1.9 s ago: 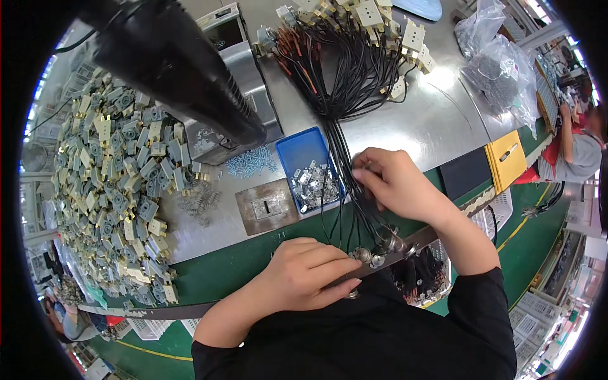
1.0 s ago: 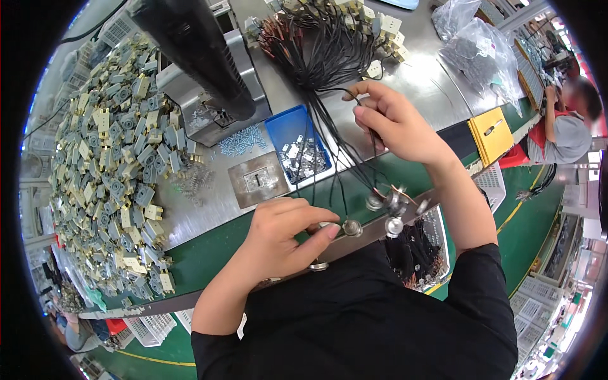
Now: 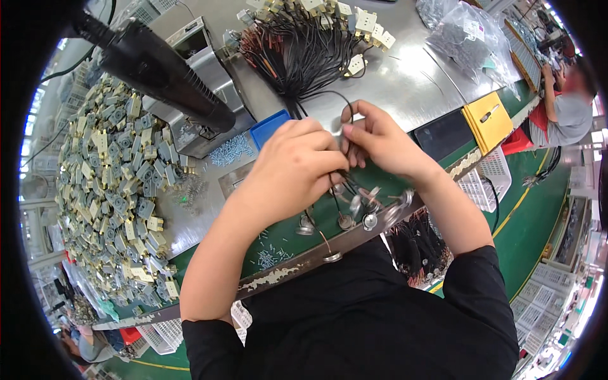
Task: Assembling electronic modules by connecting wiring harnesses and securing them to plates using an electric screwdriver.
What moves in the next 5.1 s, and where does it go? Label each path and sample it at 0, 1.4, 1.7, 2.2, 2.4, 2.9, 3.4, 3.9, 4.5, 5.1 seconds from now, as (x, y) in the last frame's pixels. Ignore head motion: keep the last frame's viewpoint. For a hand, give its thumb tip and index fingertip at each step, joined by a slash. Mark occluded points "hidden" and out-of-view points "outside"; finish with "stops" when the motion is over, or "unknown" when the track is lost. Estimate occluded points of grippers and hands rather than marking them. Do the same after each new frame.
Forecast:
black cable with round metal cap: (338, 126) (328, 176) (213, 193) (195, 205) (194, 208) (215, 194) (215, 198) (237, 203) (231, 206) (218, 189)
left hand: (331, 182)/(336, 170) (313, 200)/(322, 158) (199, 193)/(213, 165) (184, 189)/(196, 202) (187, 188)/(197, 206) (207, 197)/(230, 186) (205, 199)/(226, 174) (246, 215)/(246, 195) (226, 214)/(236, 198) (207, 192)/(220, 174)
right hand: (340, 129)/(335, 121) (330, 99)/(313, 94) (274, 157)/(270, 142) (226, 197)/(216, 189) (225, 195)/(217, 191) (238, 189)/(221, 183) (233, 195)/(225, 186) (226, 200)/(249, 181) (232, 190)/(241, 180) (239, 172)/(212, 173)

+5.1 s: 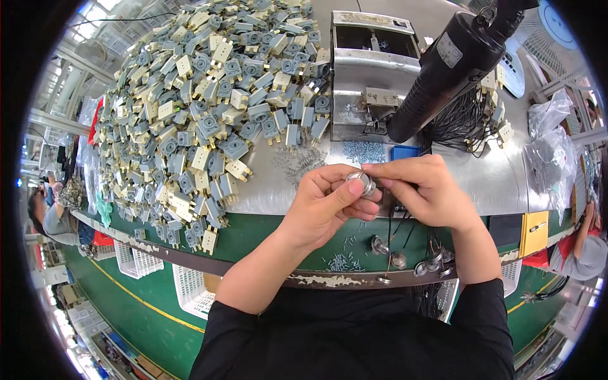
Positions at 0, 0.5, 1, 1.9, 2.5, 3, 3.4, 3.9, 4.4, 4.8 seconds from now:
black cable with round metal cap: (361, 184) (364, 175) (363, 167) (392, 168) (397, 175) (422, 124) (428, 125) (441, 139) (410, 162) (392, 155)
gray and cream switch block: (238, 170) (238, 170) (238, 170) (241, 175) (281, 190) (364, 197) (369, 194) stops
left hand: (350, 181)/(366, 172) (359, 171)/(370, 165) (361, 166)/(368, 155) (242, 183)/(245, 167) (282, 211)/(264, 166) (358, 204)/(367, 187) (359, 206)/(368, 195) (323, 178)/(322, 164) (336, 173)/(341, 160) (372, 201)/(372, 187)
right hand: (388, 181)/(366, 168) (390, 185)/(366, 165) (391, 184)/(367, 151) (409, 172)/(408, 166) (414, 182)/(416, 172) (413, 151)/(415, 146) (413, 148)/(413, 143) (415, 161)/(412, 158) (430, 184)/(420, 180) (418, 190)/(414, 183)

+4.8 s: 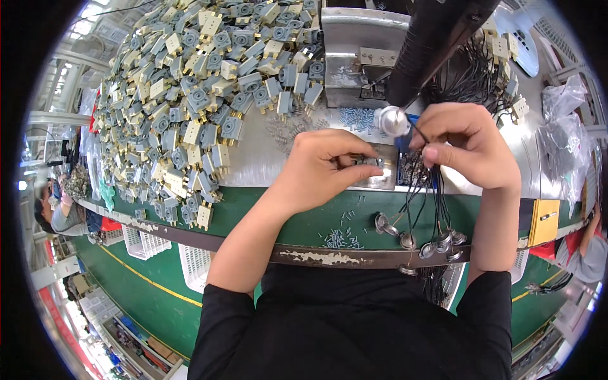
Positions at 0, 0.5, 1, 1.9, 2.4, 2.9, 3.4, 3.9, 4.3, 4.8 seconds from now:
black cable with round metal cap: (392, 121) (393, 142) (367, 143) (372, 165) stops
left hand: (372, 173)/(371, 157) (375, 179)/(370, 159) (374, 162)/(374, 128) (377, 179)/(381, 155) (375, 180)/(379, 156) stops
right hand: (421, 161)/(418, 154) (427, 159)/(420, 149) (398, 158)/(390, 151) (406, 174)/(398, 163) (403, 159)/(396, 154) (407, 150)/(399, 141) (400, 167)/(395, 161) (394, 159)/(391, 145) (392, 154)/(391, 150) (394, 158)/(394, 153)

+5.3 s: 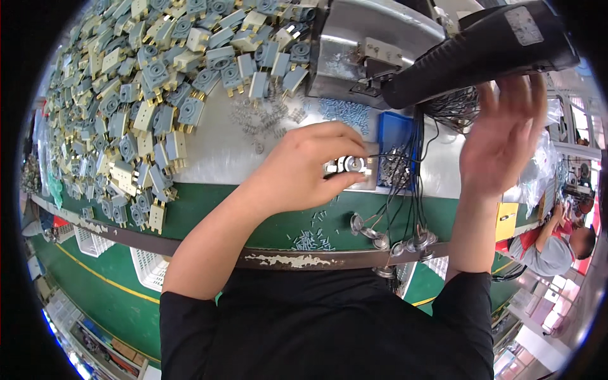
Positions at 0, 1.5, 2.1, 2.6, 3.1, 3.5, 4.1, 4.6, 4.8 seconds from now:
black electric screwdriver: (480, 55) (486, 11) (476, 127) (473, 160) (472, 153) (509, 46) (497, 30) (486, 18) (487, 98)

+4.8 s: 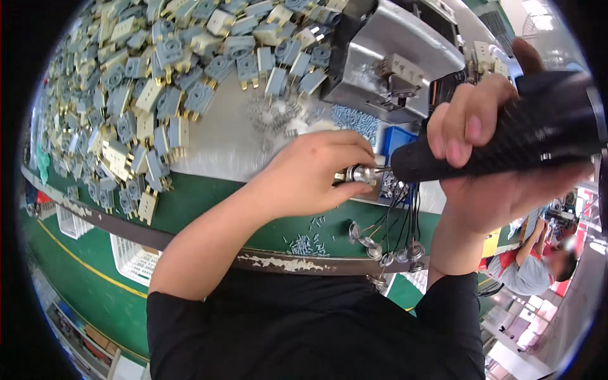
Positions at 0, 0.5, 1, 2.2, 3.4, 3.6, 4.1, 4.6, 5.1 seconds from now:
black cable with round metal cap: (361, 174) (364, 175) (360, 172) (363, 188) (518, 111) (499, 124) stops
gray and cream switch block: (356, 176) (357, 178) (353, 175) (359, 192) (526, 112) (508, 135) stops
black electric screwdriver: (503, 133) (454, 151) (449, 177) (500, 78) stops
left hand: (362, 186)/(368, 164) (364, 187)/(367, 165) (366, 186)/(368, 164) (365, 202)/(373, 184) (366, 228)/(376, 203) (365, 229)/(374, 212) (372, 247)/(381, 233) (420, 249)/(439, 233) (409, 229)/(419, 226)
right hand: (587, 222)/(490, 111) (553, 275)/(466, 43) (534, 269)/(465, 91) (442, 167)/(438, 140) (517, 111)/(510, 115) (508, 119)/(513, 132) (418, 180)/(419, 180) (430, 204)/(423, 171) (425, 207)/(429, 170)

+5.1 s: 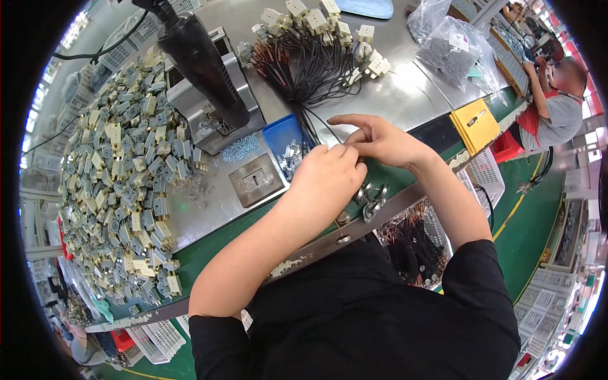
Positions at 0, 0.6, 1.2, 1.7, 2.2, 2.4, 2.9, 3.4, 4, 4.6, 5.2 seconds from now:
black cable with round metal cap: hidden (428, 96) (213, 195) (209, 197) (213, 199) (217, 204) (226, 197) (230, 193) (252, 211) (259, 208) (232, 192)
left hand: (344, 182)/(350, 173) (322, 195)/(339, 181) (200, 213)/(212, 178) (182, 196)/(209, 192) (192, 193)/(215, 189) (198, 195)/(216, 198) (216, 193)/(241, 185) (217, 192)/(250, 178) (263, 225)/(264, 208) (269, 223)/(265, 213) (213, 195)/(237, 190)
right hand: (350, 153)/(330, 125) (400, 76)/(358, 84) (235, 177)/(226, 175) (241, 184)/(233, 179) (245, 189)/(228, 182) (252, 193)/(233, 189) (255, 184)/(238, 178) (254, 188)/(241, 181) (258, 200)/(269, 182) (260, 210)/(278, 178) (253, 177)/(231, 177)

